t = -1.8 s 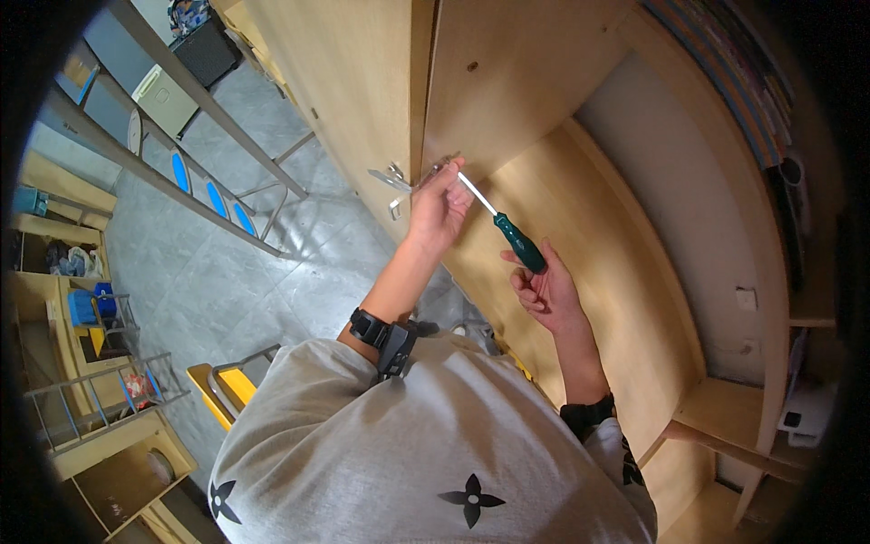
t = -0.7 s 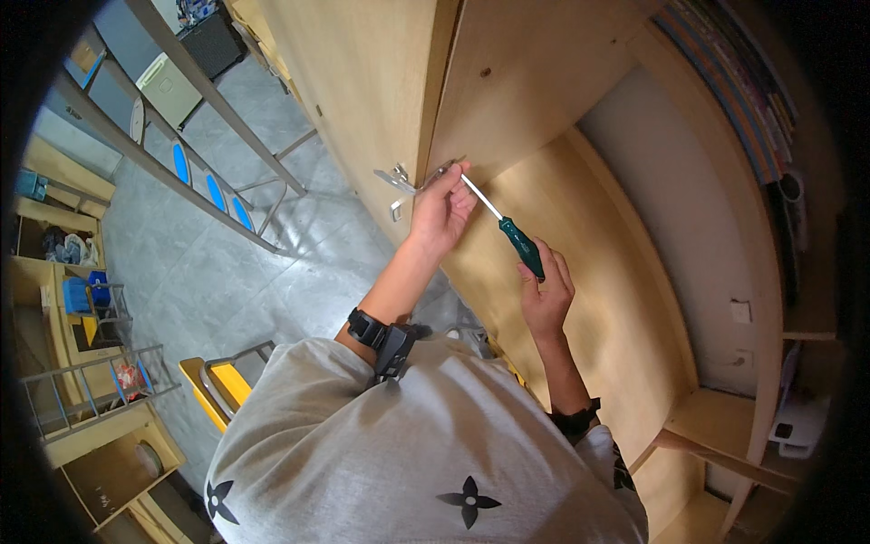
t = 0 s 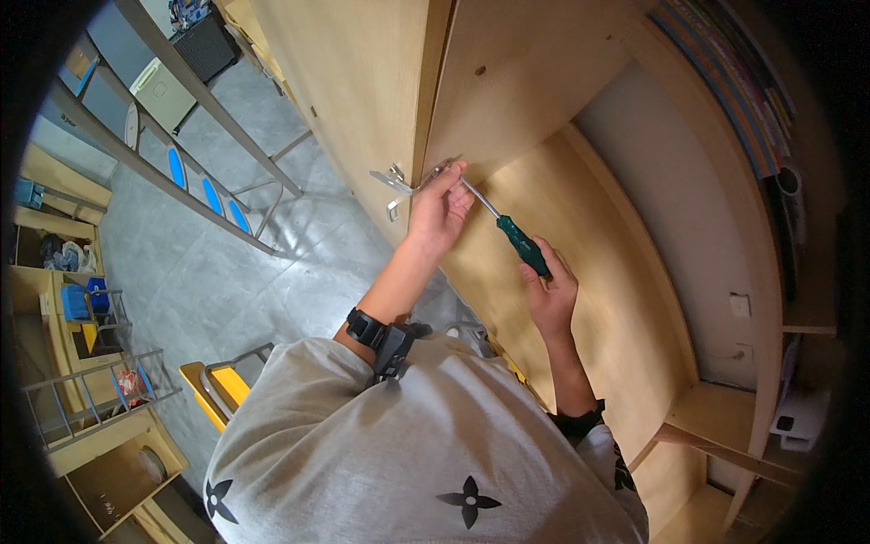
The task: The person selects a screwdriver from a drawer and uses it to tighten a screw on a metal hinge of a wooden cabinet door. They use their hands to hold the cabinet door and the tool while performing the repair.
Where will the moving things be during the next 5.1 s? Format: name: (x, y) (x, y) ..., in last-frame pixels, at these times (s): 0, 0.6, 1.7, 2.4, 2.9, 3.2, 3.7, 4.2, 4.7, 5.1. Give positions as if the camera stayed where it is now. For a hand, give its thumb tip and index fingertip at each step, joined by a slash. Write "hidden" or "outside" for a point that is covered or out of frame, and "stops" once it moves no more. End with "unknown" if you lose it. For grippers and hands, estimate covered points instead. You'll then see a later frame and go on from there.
right hand: (529, 260)/(540, 236) (524, 265)/(534, 247) (528, 260)/(531, 243) (528, 260)/(536, 247) (526, 263)/(532, 258) (548, 249)/(510, 265) (520, 264)/(530, 253) (518, 259)/(530, 241) (528, 251)/(536, 234) (546, 243)/(546, 230)

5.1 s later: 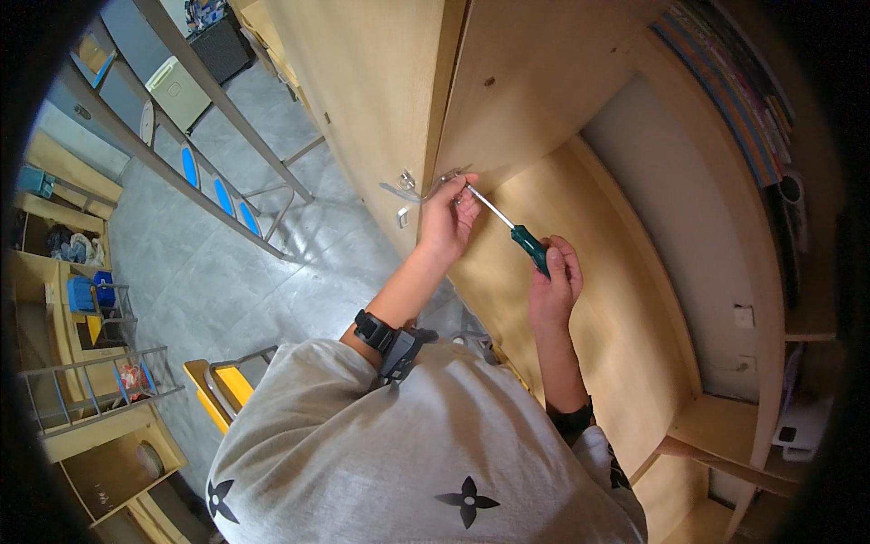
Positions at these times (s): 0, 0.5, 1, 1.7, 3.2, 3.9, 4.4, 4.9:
green-handled screwdriver: (521, 235) (515, 241) (541, 258) (507, 227) (553, 280) (565, 297) (559, 289) (551, 272)
hinged metal hasp plate: (420, 199) (419, 198) (418, 198) (440, 213) (541, 251) (539, 256) (533, 252) (557, 246)
left hand: (463, 178)/(472, 177) (461, 180)/(472, 180) (457, 179)/(468, 180) (466, 224)/(467, 230) (446, 272)/(449, 278) (438, 277)/(442, 283) (434, 281)/(436, 286) (478, 248)/(480, 255)
right hand: (552, 250)/(552, 238) (542, 255)/(542, 248) (553, 216)/(555, 216) (476, 214)/(480, 206) (550, 251)/(553, 249) (543, 272)/(547, 261) (542, 270)/(547, 257) (550, 253)/(552, 259)

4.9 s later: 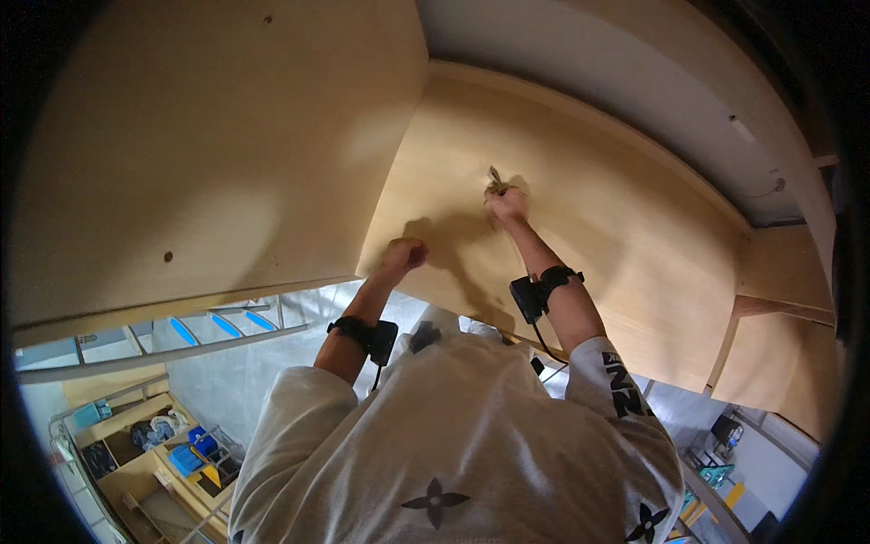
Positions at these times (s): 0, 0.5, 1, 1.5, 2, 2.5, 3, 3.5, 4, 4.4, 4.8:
green-handled screwdriver: (507, 212) (517, 240) (527, 270) (524, 271) (528, 275) (528, 276) (497, 203) (460, 157) (460, 153) (465, 164) (407, 256)
hinged metal hasp plate: (496, 182) (508, 202) (525, 222) (521, 223) (527, 224) (527, 227) (498, 162) (459, 113) (469, 113) (446, 82) (446, 82)
left hand: (419, 240)/(425, 244) (440, 161)/(438, 167) (445, 99)/(450, 100) (440, 94)/(440, 98) (457, 101)/(446, 96) (441, 91)/(446, 94) (436, 222)/(442, 226) (391, 336)/(401, 334) (386, 347)/(394, 345) (379, 311)/(387, 308) (384, 294)/(389, 278)
right hand: (493, 195)/(502, 197) (510, 201)/(511, 207) (527, 224)/(528, 237) (527, 233)/(525, 236) (533, 238)/(532, 242) (532, 236)/(531, 240) (493, 169)/(494, 175) (470, 117)/(467, 120) (468, 118)/(466, 121) (464, 128)/(463, 131) (402, 202)/(399, 204)

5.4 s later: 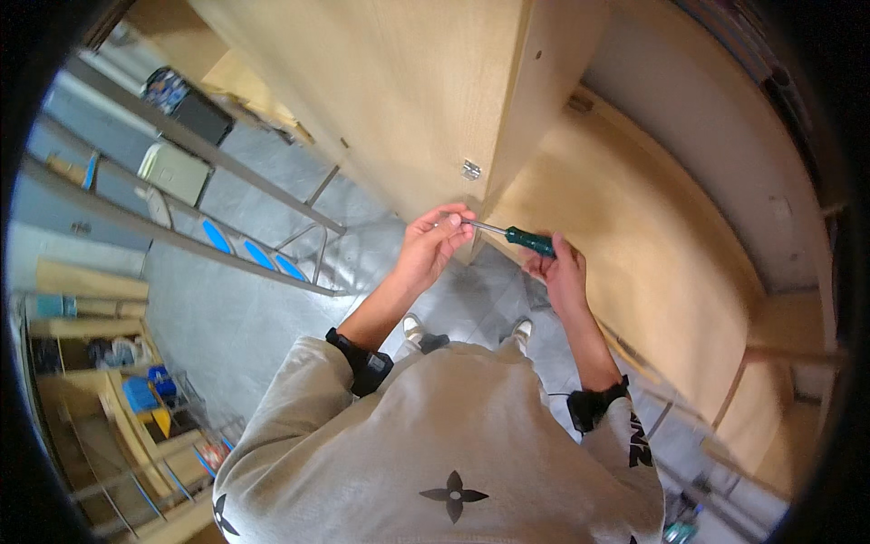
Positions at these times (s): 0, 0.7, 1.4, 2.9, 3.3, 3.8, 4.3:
green-handled screwdriver: (517, 237) (447, 248) (426, 242) (438, 251) (429, 244) stops
left hand: (459, 214)/(470, 210) (467, 180)/(481, 196) (470, 185)/(478, 203) (475, 186)/(483, 206) (476, 186)/(481, 208) (478, 182)/(480, 206) (473, 189)/(480, 205)
right hand: (565, 234)/(549, 234) (453, 259)/(427, 260) (425, 254)/(403, 248) (412, 262)/(425, 266) (413, 257)/(407, 248) (411, 290)/(388, 259) (403, 284)/(402, 264)

